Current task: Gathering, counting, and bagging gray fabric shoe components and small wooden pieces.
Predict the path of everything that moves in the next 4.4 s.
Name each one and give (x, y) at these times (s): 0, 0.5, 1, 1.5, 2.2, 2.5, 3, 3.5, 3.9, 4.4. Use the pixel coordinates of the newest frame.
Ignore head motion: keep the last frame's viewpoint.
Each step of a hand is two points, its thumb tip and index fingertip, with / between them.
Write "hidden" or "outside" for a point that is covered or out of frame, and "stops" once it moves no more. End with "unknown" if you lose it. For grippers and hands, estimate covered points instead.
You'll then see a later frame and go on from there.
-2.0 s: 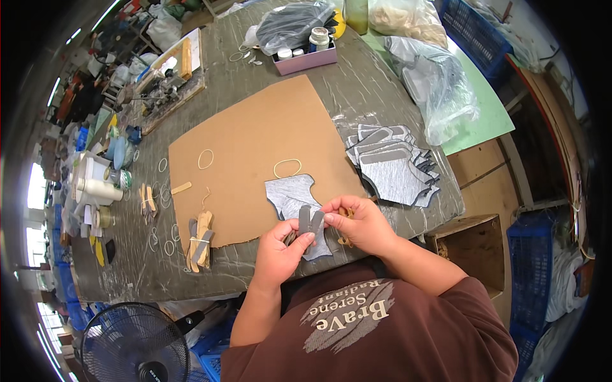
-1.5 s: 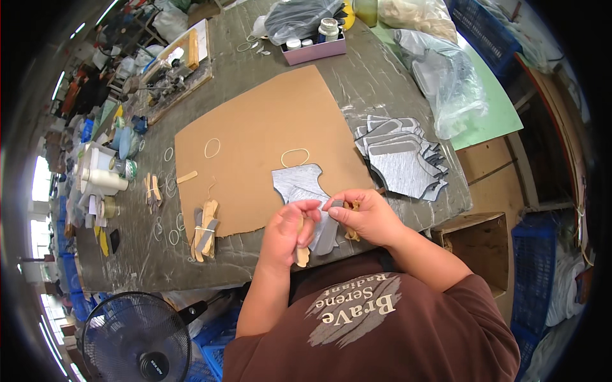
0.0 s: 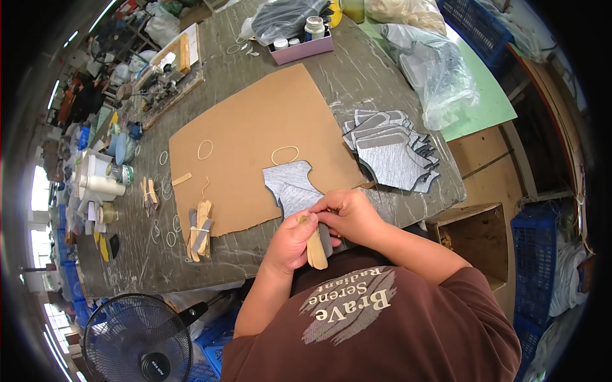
heather gray fabric shoe piece: (298, 202) (298, 202) (298, 202) (298, 202) (298, 202) (298, 202) (295, 219) (299, 221) stops
gray adhesive strip: (324, 239) (315, 236) (302, 229) (290, 222) (305, 206) (298, 201) (268, 203) (295, 208) stops
small bunch of gray and tan strips: (315, 245) (310, 229) (311, 233) (294, 238) (274, 245) (270, 240) (249, 242) (264, 235) (266, 236) (262, 219)
left hand: (313, 215)/(329, 217) (294, 206)/(308, 197) (291, 209)/(301, 197) (268, 205)/(279, 206) (273, 223)/(273, 211) (276, 218)/(274, 219) (249, 219)/(245, 216) (276, 217)/(274, 215) (277, 216)/(276, 215) (273, 217)/(270, 218)
right hand: (318, 217)/(315, 215) (310, 226)/(313, 223) (306, 221)/(310, 218) (328, 190)/(329, 188) (329, 195)/(333, 194) (318, 201)/(318, 192) (324, 232)/(306, 228) (330, 232)/(320, 222) (330, 231)/(321, 222) (328, 223)/(323, 211)

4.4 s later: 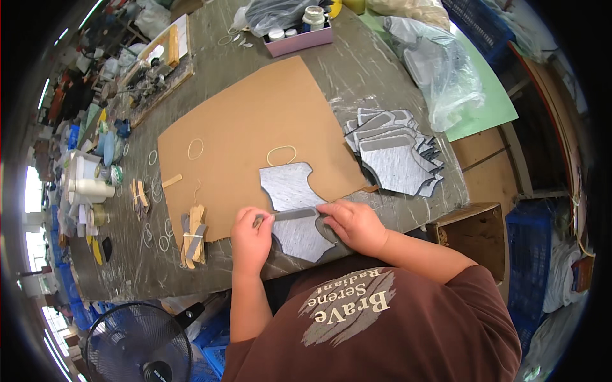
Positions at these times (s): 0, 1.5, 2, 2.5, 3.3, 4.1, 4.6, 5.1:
heather gray fabric shoe piece: (301, 235) (396, 167) stops
gray adhesive strip: (295, 214) (387, 146) stops
small bunch of gray and tan strips: (258, 223) (202, 206) (273, 226) (288, 247) (299, 242) (287, 256) (234, 263) (259, 258)
flat tan strip: hidden (231, 190) (282, 221) (306, 241) hidden (306, 221) (235, 228) (235, 228)
wad of tan backing paper: hidden (317, 226) (330, 243) (340, 207) (335, 235) (342, 224) (325, 240) (316, 235)
left hand: (270, 220)/(266, 221) (202, 174)/(199, 175) (232, 193)/(266, 190) (307, 227)/(305, 223) (309, 234)/(307, 226) (296, 232)/(296, 230) (210, 241)/(222, 229) (289, 253)/(278, 200)
right hand: (327, 226)/(322, 214) (289, 215)/(288, 210) (306, 225)/(305, 225) (318, 214)/(318, 209) (315, 223)/(314, 227) (324, 195)/(329, 194) (302, 219)/(297, 222) (291, 241)/(291, 237)

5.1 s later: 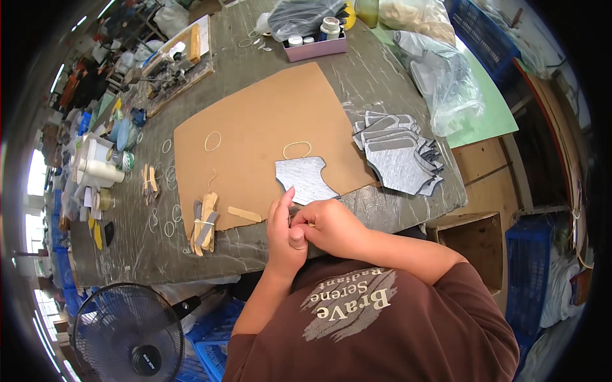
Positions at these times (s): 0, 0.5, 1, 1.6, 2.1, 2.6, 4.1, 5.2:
heather gray fabric shoe piece: (302, 179) (302, 179) (302, 179) (302, 179) (302, 179) (302, 179) (320, 216) (344, 220)
small bunch of gray and tan strips: (264, 245) (299, 236) (299, 237) (298, 239) (293, 242) (289, 245) (280, 231) (233, 190)
gray adhesive strip: hidden hidden hidden (296, 222) (305, 213) (314, 205) (309, 205) (336, 198)
wad of tan backing paper: (322, 227) (313, 220) hidden hidden (332, 231) (489, 224) hidden hidden
left hand: (297, 235)/(288, 191) (293, 242)/(288, 192) (310, 245)/(288, 190) (266, 206)/(296, 196) (309, 221)/(306, 215) (297, 218)/(295, 221) (293, 215)/(291, 217) (244, 193)/(227, 182)
right hand: (298, 230)/(298, 226) (299, 228)/(300, 229) (299, 226)/(300, 229) (302, 216)/(302, 221) (327, 210)/(327, 214) (494, 220)/(491, 221) (338, 222)/(338, 215) (364, 193)/(359, 185)

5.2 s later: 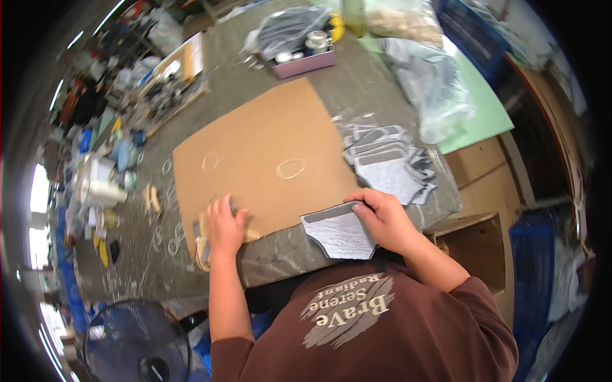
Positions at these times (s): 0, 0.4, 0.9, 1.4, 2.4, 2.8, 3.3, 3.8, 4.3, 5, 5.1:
heather gray fabric shoe piece: (339, 233) (383, 175) hidden hidden hidden hidden hidden hidden hidden hidden hidden
stack of gray fabric shoe pieces: (388, 164) (388, 164) (385, 164) (394, 166) (385, 197) (374, 177) (358, 203) (382, 199) (371, 210) (368, 190) (376, 187)
small bunch of gray and tan strips: (232, 208) (225, 218) stops
gray adhesive strip: (331, 212) (380, 155) hidden hidden hidden hidden hidden hidden hidden hidden hidden
left hand: (244, 210)/(227, 200) (285, 182)/(277, 168) (375, 153)/(370, 134) (372, 186)/(379, 141) (358, 223)/(345, 163) (363, 201)/(354, 169) (357, 228)/(344, 174) (349, 199)/(352, 191) (344, 189)/(349, 183) (366, 208)/(362, 177) (359, 195)/(348, 159)
right hand: (357, 207)/(352, 199) (402, 172)/(418, 139) (382, 192)/(402, 162) (386, 194)/(404, 165) (382, 228)/(413, 159) (369, 211)/(392, 162) (365, 223)/(377, 171) (379, 218)/(368, 188) (386, 228)/(358, 199) (368, 208)/(382, 174) (374, 206)/(385, 174)

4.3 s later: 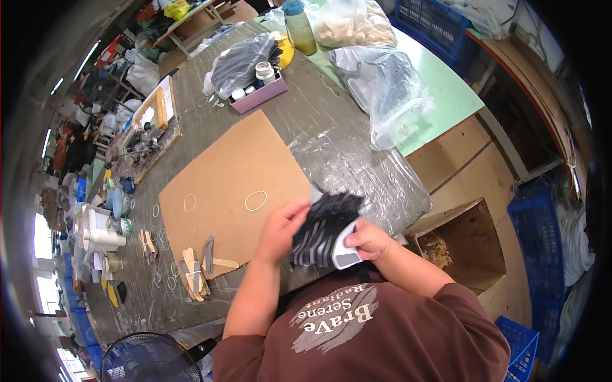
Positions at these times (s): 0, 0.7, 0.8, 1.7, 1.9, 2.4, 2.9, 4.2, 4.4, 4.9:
stack of gray fabric shoe pieces: (328, 229) (326, 210) (333, 206) (322, 213) (317, 206) (306, 257) (310, 188) (378, 116) (382, 113) hidden
pale yellow rubber band: (255, 201) (255, 201) (255, 201) (275, 226) (279, 220) (289, 206) (316, 179) hidden hidden hidden
translucent plastic bag of gray fabric pieces: (384, 91) (384, 91) (384, 91) (384, 91) (384, 91) (384, 91) (384, 91) (386, 73) (391, 73) (373, 74)
left hand: (305, 212)/(310, 205) (330, 226)/(322, 197) (319, 215)/(305, 183) (268, 213)/(272, 220) (299, 233)/(313, 211) (297, 189)/(297, 192) (308, 228)/(307, 221) (392, 107)/(398, 96) (384, 108)/(389, 103) (319, 33)/(329, 36)
right hand: (347, 244)/(320, 219) (333, 225)/(341, 190) (338, 222)/(346, 189) (335, 230)/(326, 194) (328, 217)/(318, 183) (327, 267)/(285, 235) (318, 199)/(316, 167) (381, 99)/(395, 83) (384, 90)/(392, 82) (421, 120)/(419, 107)

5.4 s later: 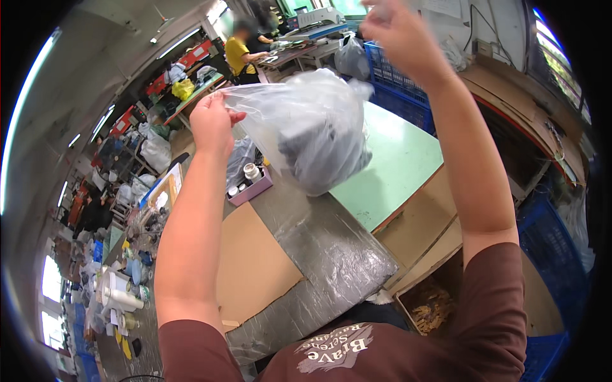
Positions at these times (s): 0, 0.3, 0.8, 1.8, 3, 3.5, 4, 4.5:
translucent plastic bag of gray fabric pieces: (317, 134) (307, 199) (312, 193) (271, 276) (262, 263) (313, 220) (279, 270) (252, 286)
left hand: (219, 93)/(231, 94) (252, 112)/(267, 117) (305, 225)/(247, 171) (228, 173)/(236, 175) (249, 341)/(239, 339) (250, 329)/(242, 328) outside outside
right hand: (372, 39)/(364, 23) (290, 229)/(304, 154) (281, 101)/(281, 109) (268, 169)/(226, 145) (217, 189)/(231, 203) (289, 135)/(279, 128) (238, 173)/(234, 194) (177, 226)/(189, 232)

